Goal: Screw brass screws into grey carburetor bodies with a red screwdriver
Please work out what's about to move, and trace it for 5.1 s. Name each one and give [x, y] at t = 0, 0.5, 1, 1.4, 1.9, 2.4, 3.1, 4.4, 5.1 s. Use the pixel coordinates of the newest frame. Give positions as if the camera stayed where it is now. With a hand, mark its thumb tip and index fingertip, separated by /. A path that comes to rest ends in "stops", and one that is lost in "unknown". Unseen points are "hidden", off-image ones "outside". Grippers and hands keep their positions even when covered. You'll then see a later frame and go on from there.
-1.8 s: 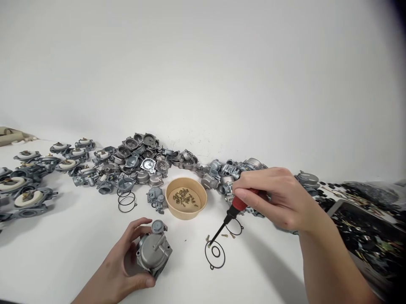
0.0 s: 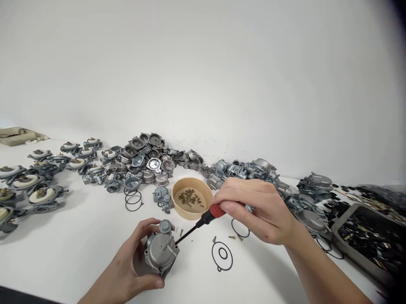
red screwdriver with black shaft: [213, 213] [208, 213] [202, 214] [210, 211] [224, 211] [243, 227] hidden [215, 224] [258, 226]
brass screw: [181, 233] [181, 233] [181, 233] [186, 242] [186, 240] [187, 241] [186, 237] hidden hidden
right hand: [225, 202]/[217, 213] [207, 202]/[207, 211] [200, 204]/[200, 213] [210, 202]/[207, 212] [204, 205]/[222, 212] [194, 240]/[185, 242] [194, 238]/[186, 243] [214, 228]/[202, 236] [222, 235]/[214, 243]

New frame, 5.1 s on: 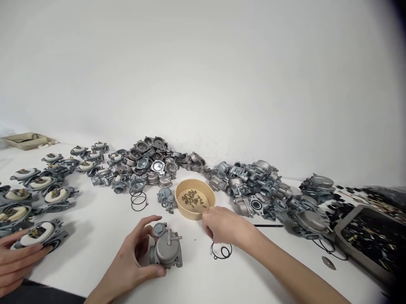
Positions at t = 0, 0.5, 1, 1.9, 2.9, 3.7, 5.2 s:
red screwdriver with black shaft: [259, 225] [263, 231] [243, 230] [209, 229] [200, 248] [199, 247] [216, 212]
left hand: [167, 266]/[160, 218] [164, 279]/[160, 219] [160, 271]/[162, 223] [171, 275]/[160, 223] [165, 253]/[163, 223] [164, 251]/[162, 227] [162, 259]/[162, 232]

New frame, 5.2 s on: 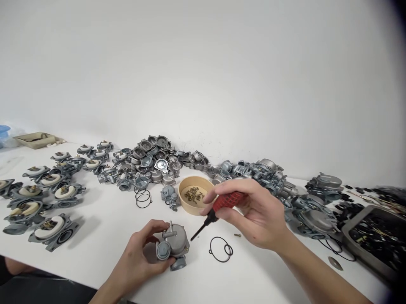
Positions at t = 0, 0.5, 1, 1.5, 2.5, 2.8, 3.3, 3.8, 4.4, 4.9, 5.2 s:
red screwdriver with black shaft: [219, 208] [209, 214] [206, 218] [202, 224] [200, 225] [192, 221] [187, 226] [191, 223] [188, 227] [192, 224] [192, 219]
brass screw: [187, 251] [186, 251] [187, 252] [188, 251] [187, 251] [185, 258] [176, 259] [177, 255] [174, 256] [177, 257] [178, 258]
right hand: [215, 208]/[215, 196] [203, 218]/[198, 199] [206, 222]/[192, 194] [211, 223]/[192, 199] [211, 220]/[187, 204] [187, 225]/[171, 207] [189, 224]/[167, 210] [195, 218]/[173, 206] [193, 222]/[173, 217] [193, 225]/[176, 216] [188, 227]/[173, 213]

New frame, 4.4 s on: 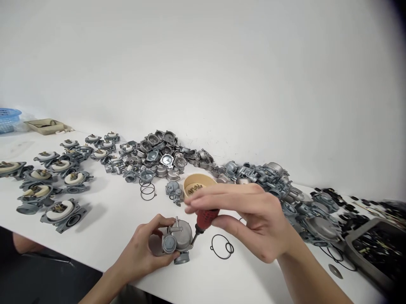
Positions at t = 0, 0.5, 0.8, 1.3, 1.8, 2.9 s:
red screwdriver with black shaft: [204, 220] [208, 217] [208, 212] [210, 220] [208, 212] [208, 218]
right hand: [208, 215]/[190, 208] [208, 219]/[193, 209] [202, 220]/[190, 205] [204, 225]/[191, 214] [204, 217]/[186, 200] [203, 220]/[197, 215]

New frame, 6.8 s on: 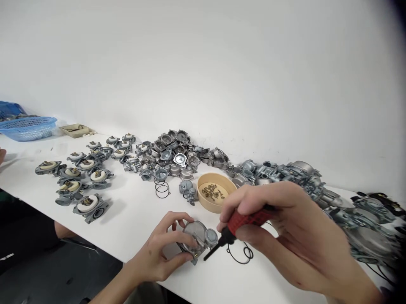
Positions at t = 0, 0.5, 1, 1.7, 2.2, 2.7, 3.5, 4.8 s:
red screwdriver with black shaft: [240, 223] [218, 217] [218, 219] [218, 219] [218, 232] [213, 229] [221, 222] [224, 229]
right hand: [233, 220]/[244, 219] [211, 215]/[213, 213] [214, 216]/[214, 216] [215, 218]/[216, 219] [216, 233]/[208, 231] [219, 229]/[190, 217] [225, 223]/[200, 199] [219, 230]/[199, 219]

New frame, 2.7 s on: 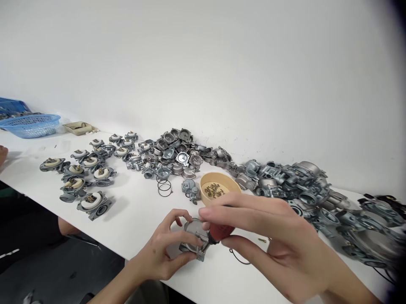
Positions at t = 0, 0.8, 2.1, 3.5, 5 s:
red screwdriver with black shaft: [219, 231] [228, 223] [230, 231] [228, 215] [227, 224]
right hand: [224, 230]/[196, 218] [231, 224]/[206, 199] [225, 231]/[205, 220] [213, 227]/[210, 210] [216, 230]/[214, 221]

